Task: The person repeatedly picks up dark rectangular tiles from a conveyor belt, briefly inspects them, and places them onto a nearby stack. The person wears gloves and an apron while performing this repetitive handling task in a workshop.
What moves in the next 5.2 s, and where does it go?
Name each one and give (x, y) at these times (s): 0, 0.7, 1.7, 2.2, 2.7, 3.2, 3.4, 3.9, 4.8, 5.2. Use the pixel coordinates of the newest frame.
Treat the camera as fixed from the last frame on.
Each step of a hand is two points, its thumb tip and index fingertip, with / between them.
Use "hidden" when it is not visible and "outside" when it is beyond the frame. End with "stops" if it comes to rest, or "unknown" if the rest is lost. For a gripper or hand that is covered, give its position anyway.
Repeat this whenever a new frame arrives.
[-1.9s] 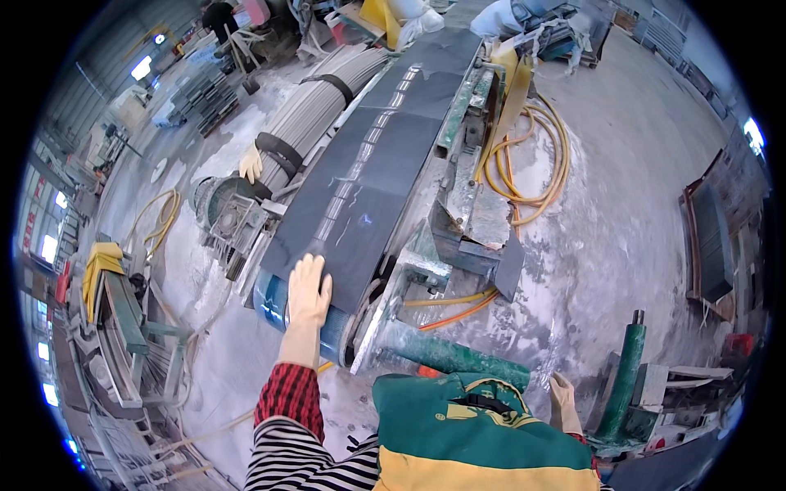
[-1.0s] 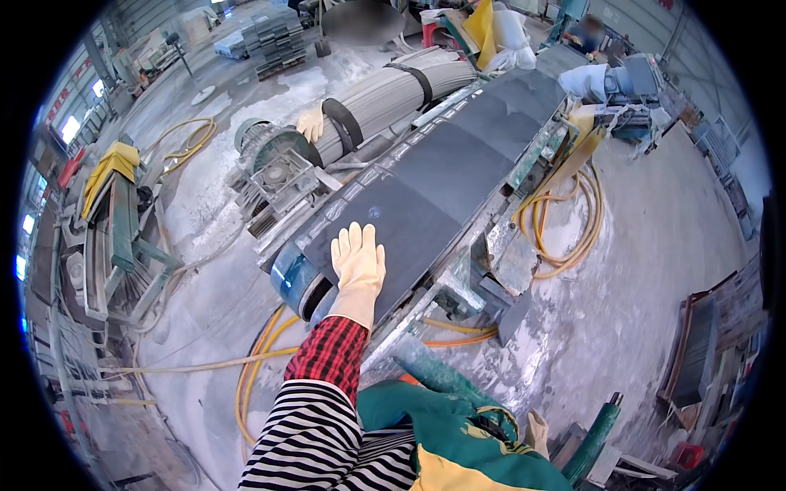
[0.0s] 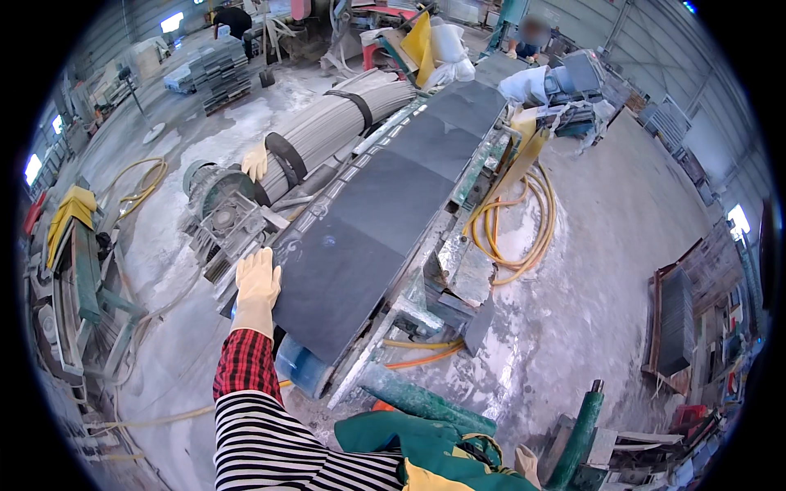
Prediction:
dark square stone tile: (329, 282) (329, 282) (304, 291) (389, 276) (562, 346) (588, 398) (593, 400) (581, 411) (563, 474) outside
left hand: (278, 270)/(270, 250) (271, 326)/(260, 322) (279, 322)/(282, 297) (351, 364)/(352, 326) (504, 356)/(521, 334) (537, 410)/(553, 394) (558, 393)/(559, 377) (541, 401)/(554, 388) (537, 434)/(554, 421) (561, 462)/(580, 451)
right hand: (516, 449)/(518, 447) (508, 439)/(509, 435) (530, 417)/(530, 410) (492, 301)/(462, 293) (611, 406)/(604, 379) (618, 450)/(618, 429) (622, 445)/(622, 422) (604, 455)/(612, 426) outside outside

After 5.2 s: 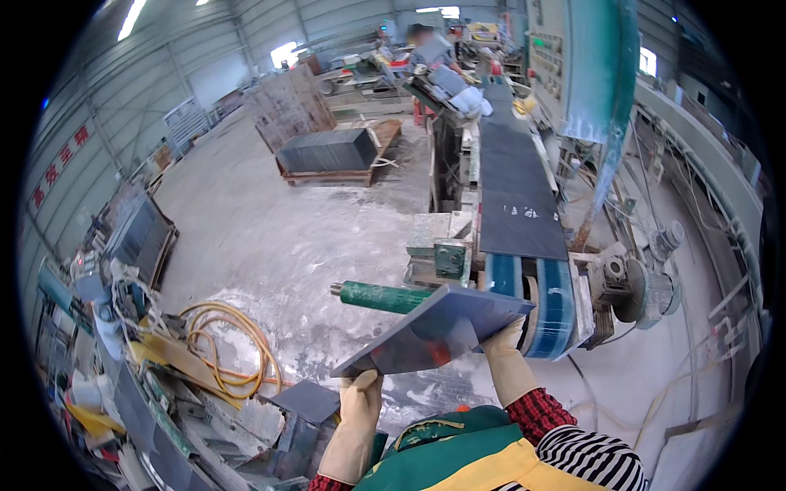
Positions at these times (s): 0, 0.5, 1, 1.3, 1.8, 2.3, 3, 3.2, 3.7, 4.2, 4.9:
dark square stone tile: (436, 331) (524, 278) (543, 291) (541, 296) (540, 286) (536, 286) (531, 268) (534, 264) (535, 261) (533, 260) (524, 256)
left hand: (374, 377)/(363, 355) (434, 309)/(433, 285) (469, 294)/(473, 286) (477, 289)/(479, 288) (484, 276)/(489, 273) (462, 336)/(459, 337) (467, 318)/(469, 328) (471, 315)/(473, 324) (470, 311)/(471, 320) (459, 317)/(463, 329) (327, 399)/(332, 400)
right hand: (526, 302)/(500, 290) (566, 324)/(551, 308) (569, 357)/(560, 341) (569, 371)/(558, 354) (558, 360)/(543, 349) (559, 354)/(546, 347) (555, 332)/(541, 326) (555, 323)/(543, 324) (545, 320)/(526, 340) (545, 314)/(530, 335) (522, 314)/(504, 327)

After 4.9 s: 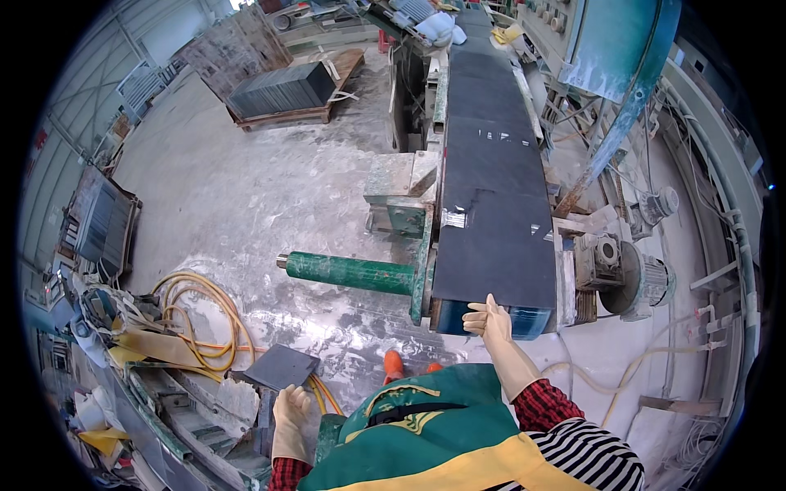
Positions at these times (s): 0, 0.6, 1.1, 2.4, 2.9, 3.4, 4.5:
dark square stone tile: (495, 247) (490, 244) (460, 257) (460, 257) hidden hidden hidden
left hand: (286, 388)/(292, 389) (297, 371)/(303, 370) (267, 451)/(265, 448) outside outside outside outside
right hand: (491, 295)/(470, 307) (493, 290)/(475, 305) (474, 321)/(465, 339) (395, 350)/(407, 356) (332, 344)/(347, 349) (337, 348)/(353, 350) (337, 361)/(347, 363)

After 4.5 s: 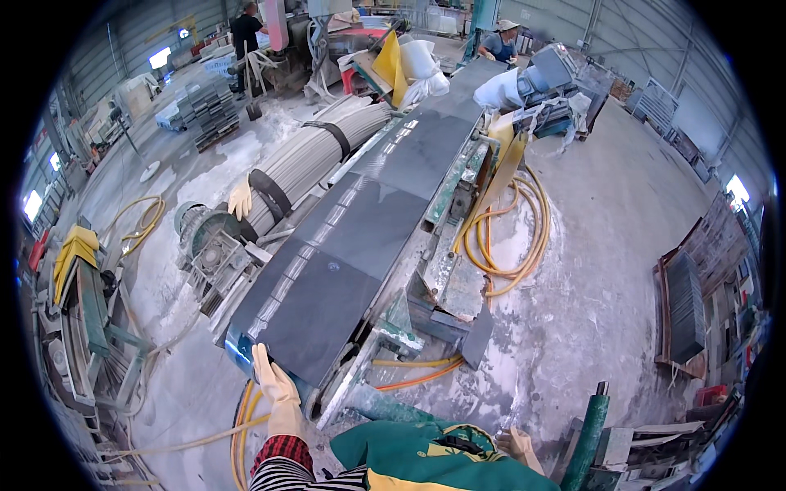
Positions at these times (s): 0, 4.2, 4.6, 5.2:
dark square stone tile: (307, 311) (265, 324) (260, 345) outside
left hand: (272, 364)/(261, 346) (260, 342)/(262, 328) (245, 373)/(251, 347) (528, 479)/(534, 468)

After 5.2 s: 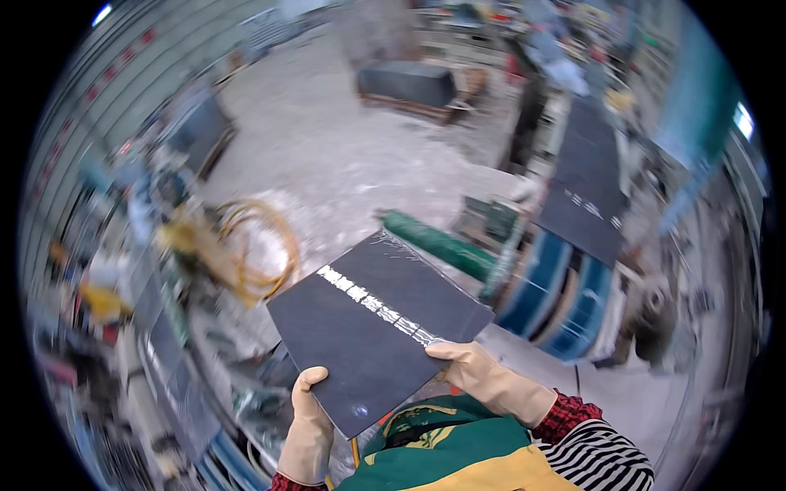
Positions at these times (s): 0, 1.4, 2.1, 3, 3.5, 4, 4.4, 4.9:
dark square stone tile: (375, 327) (572, 275) (571, 271) (564, 261) stops
left hand: (327, 373)/(343, 353) (519, 272)/(521, 265) (519, 268)/(519, 256) (320, 377)/(320, 375) (249, 424)/(241, 419) (227, 466)/(223, 461) (234, 467)/(231, 472) (230, 467)/(225, 473)
right hand: (432, 348)/(415, 344) (559, 341)/(558, 332) (559, 336)/(549, 333) (517, 294)/(513, 282) (573, 320)/(578, 307) (398, 325)/(392, 317) (430, 347)/(429, 342) (395, 338)/(395, 335)

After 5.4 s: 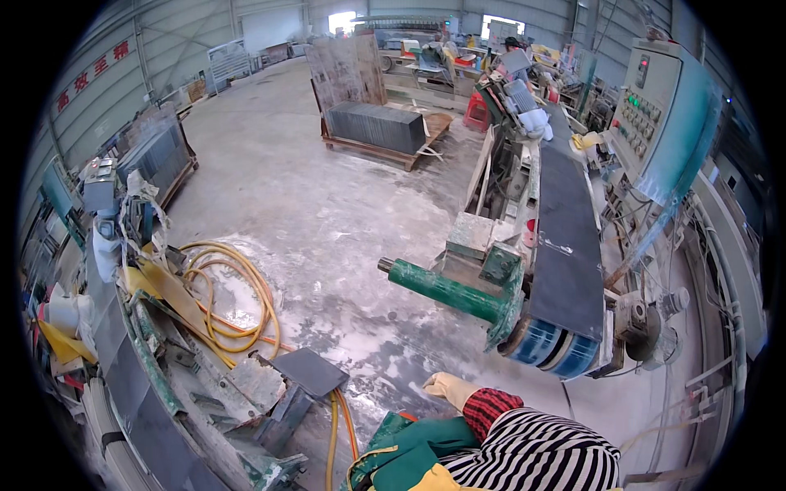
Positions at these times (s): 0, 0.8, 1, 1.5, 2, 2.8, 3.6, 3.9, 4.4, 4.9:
dark square stone tile: (172, 466) (172, 466) (172, 466) (172, 466) outside (375, 395) (568, 365) (566, 357) (569, 345) (564, 336)
left hand: outside outside outside outside outside (347, 453)/(343, 424) (525, 348)/(522, 352) (527, 336)/(518, 344) (530, 326)/(529, 333) (522, 329)/(517, 334)
right hand: (424, 390)/(422, 387) (430, 391)/(427, 388) (426, 393)/(423, 391) (415, 381)/(412, 380) (415, 382)/(409, 380) (466, 391)/(437, 376) (566, 419)/(560, 413) (564, 410)/(558, 410) (565, 400)/(562, 397) (563, 395)/(555, 396)

